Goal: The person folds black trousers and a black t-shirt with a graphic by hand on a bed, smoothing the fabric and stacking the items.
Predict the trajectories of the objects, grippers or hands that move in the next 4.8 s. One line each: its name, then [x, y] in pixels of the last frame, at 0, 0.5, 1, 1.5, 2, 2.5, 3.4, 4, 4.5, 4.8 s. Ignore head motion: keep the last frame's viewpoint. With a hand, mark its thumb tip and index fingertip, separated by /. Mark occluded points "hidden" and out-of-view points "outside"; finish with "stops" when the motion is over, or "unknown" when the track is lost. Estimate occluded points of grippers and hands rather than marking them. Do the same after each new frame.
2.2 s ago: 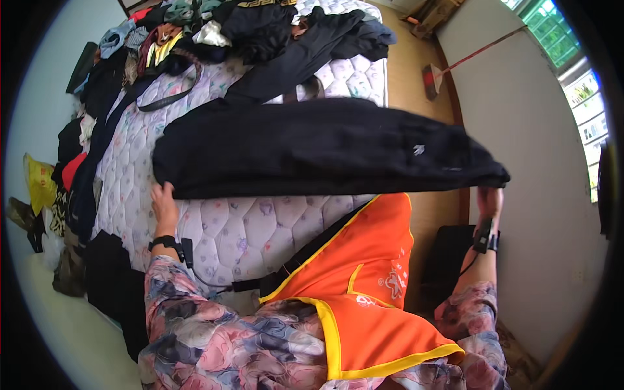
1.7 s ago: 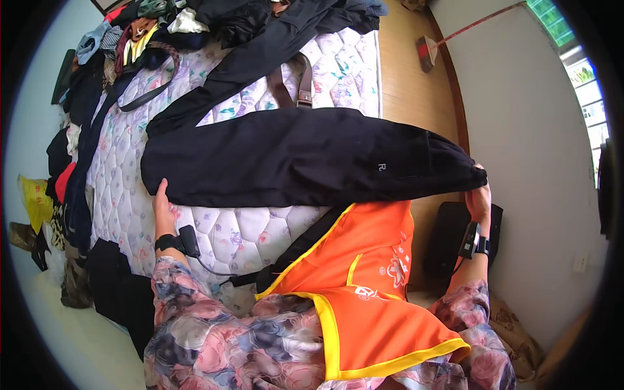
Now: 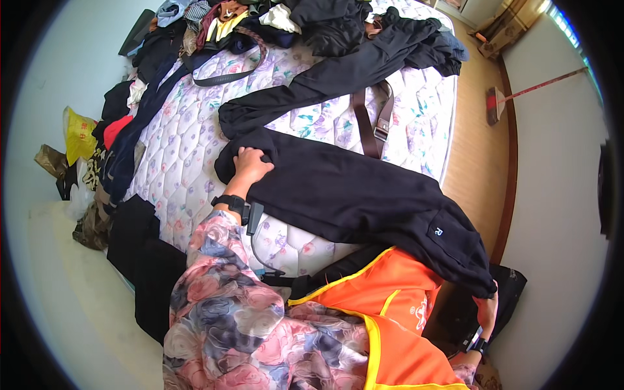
black trousers with white R logo: [356, 198] [339, 199] [352, 199] [354, 199] [357, 200] [358, 199] [349, 197] stops
left hand: [268, 162]/[257, 155] [176, 121]/[186, 118] [219, 146]/[213, 143] [243, 153]/[240, 157] [264, 174]/[257, 159] [261, 166]/[246, 151] [184, 130]/[176, 112] [236, 162]/[223, 145] [222, 153]/[218, 156] [268, 178]/[246, 185]

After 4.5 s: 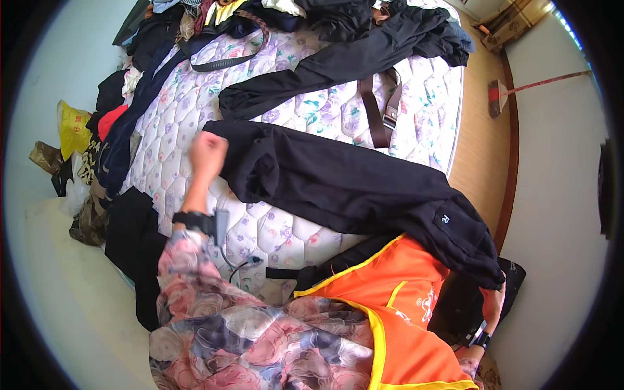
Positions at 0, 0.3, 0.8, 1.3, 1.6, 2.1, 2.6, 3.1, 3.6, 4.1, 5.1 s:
black trousers with white R logo: [356, 188] [357, 187] [351, 188] [373, 194] [387, 199] [396, 211] [374, 202] [357, 162] [330, 181] stops
left hand: [223, 141]/[219, 144] [272, 166]/[248, 174] [199, 121]/[181, 118] [222, 163]/[223, 171] [220, 145]/[200, 140] [190, 142]/[192, 147] [215, 147]/[214, 140] [123, 160]/[135, 159] [218, 167]/[220, 159] [231, 152]/[229, 149] [188, 171]/[182, 158]
right hand: [485, 286]/[495, 268] [487, 285]/[497, 269] [485, 286]/[495, 268] [489, 269]/[491, 274] [515, 262]/[521, 253] [526, 270]/[528, 258] [507, 268]/[508, 259] [529, 211]/[528, 199] [480, 198]/[479, 189] [490, 201]/[487, 193] [482, 207]/[476, 200]

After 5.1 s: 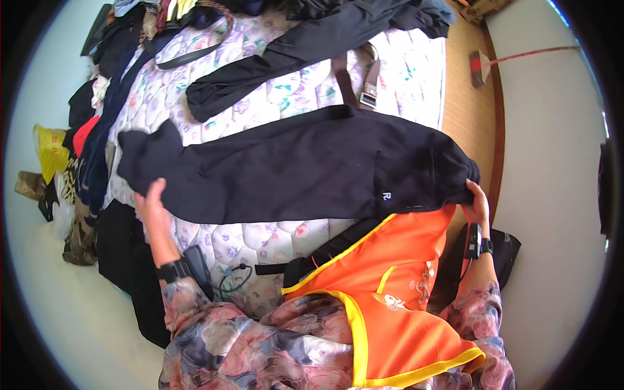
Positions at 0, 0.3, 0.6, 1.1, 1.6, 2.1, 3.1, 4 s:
black trousers with white R logo: [307, 168] [343, 164] [302, 155] [281, 173] [289, 168] [227, 201] [174, 319] hidden
black drawstring jogger trousers: [317, 41] [317, 41] [317, 41] [317, 41] [317, 41] [317, 41] [317, 41] [357, 20]
left hand: [161, 179]/[154, 166] [304, 212]/[316, 173] [316, 205]/[316, 171] [294, 249]/[293, 230] [251, 174]/[233, 162] [194, 235]/[157, 190] [143, 312]/[135, 315] [310, 73]/[307, 65]
right hand: [469, 181]/[463, 174] [476, 174]/[472, 162] [367, 219]/[368, 173] [386, 204]/[384, 195] [390, 203]/[389, 196] [391, 200]/[390, 193] [389, 209]/[389, 203] [389, 204]/[390, 199]

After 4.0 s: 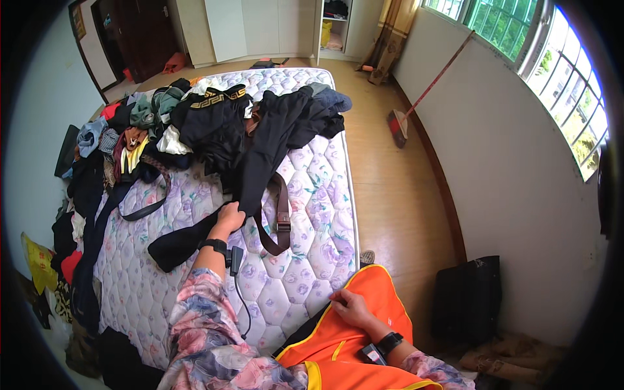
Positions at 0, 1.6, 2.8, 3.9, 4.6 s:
black drawstring jogger trousers: [263, 156] [326, 279] [561, 302] [545, 279] [538, 280]
left hand: [241, 213]/[238, 205] [348, 314]/[355, 273] [552, 283]/[553, 250] unknown
right hand: [333, 303]/[333, 298] [376, 268]/[370, 263] unknown

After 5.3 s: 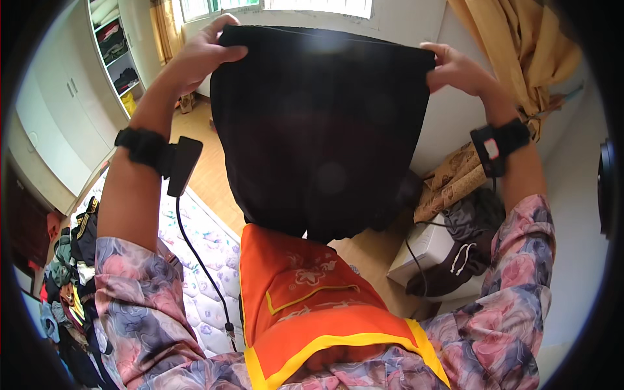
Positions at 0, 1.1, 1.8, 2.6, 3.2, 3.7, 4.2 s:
black drawstring jogger trousers: [322, 132] [323, 128] [317, 133] [310, 110] [238, 107] [119, 234] [188, 283]
left hand: [244, 49]/[245, 25] [268, 32]/[255, 29] [305, 40]/[310, 37] [330, 201]/[299, 173] [171, 185]/[164, 173] [109, 318]/[102, 309] [162, 350]/[169, 347]
right hand: [428, 76]/[417, 47] [407, 48]/[408, 38] [308, 8]/[328, 15] outside outside [255, 55]/[253, 53] [266, 161]/[269, 157]

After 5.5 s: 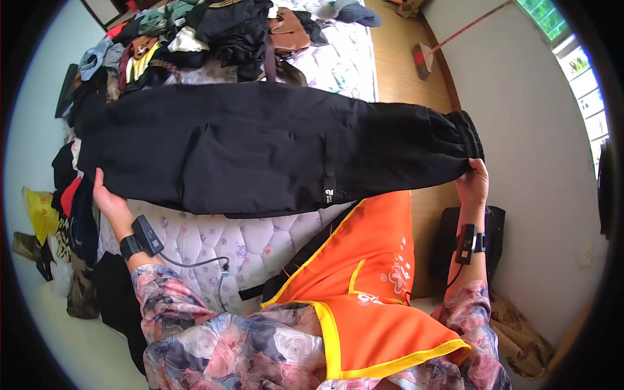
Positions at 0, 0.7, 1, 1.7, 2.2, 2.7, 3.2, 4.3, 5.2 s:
black drawstring jogger trousers: [283, 146] [314, 155] [251, 168] [266, 175] [262, 176] [120, 217] [83, 310] [105, 282] [105, 282]
black t-shirt with gold graphic: [234, 29] [234, 29] [234, 29] [234, 29] [234, 29] [234, 29] [234, 29] [236, 24] [255, 60]
left hand: [102, 167]/[110, 158] [287, 208]/[290, 181] [303, 208]/[302, 187] [252, 169]/[242, 150] [233, 198]/[231, 199] [110, 190]/[112, 182] [94, 352]/[92, 357] [241, 88]/[235, 72] [286, 144]/[287, 143]
right hand: [467, 158]/[467, 157] [429, 130]/[429, 111] [268, 195]/[256, 164] [311, 189]/[299, 149] [349, 196]/[349, 189] [354, 198]/[352, 191] [352, 200]/[350, 193] [367, 206]/[367, 203] [368, 201]/[370, 199]

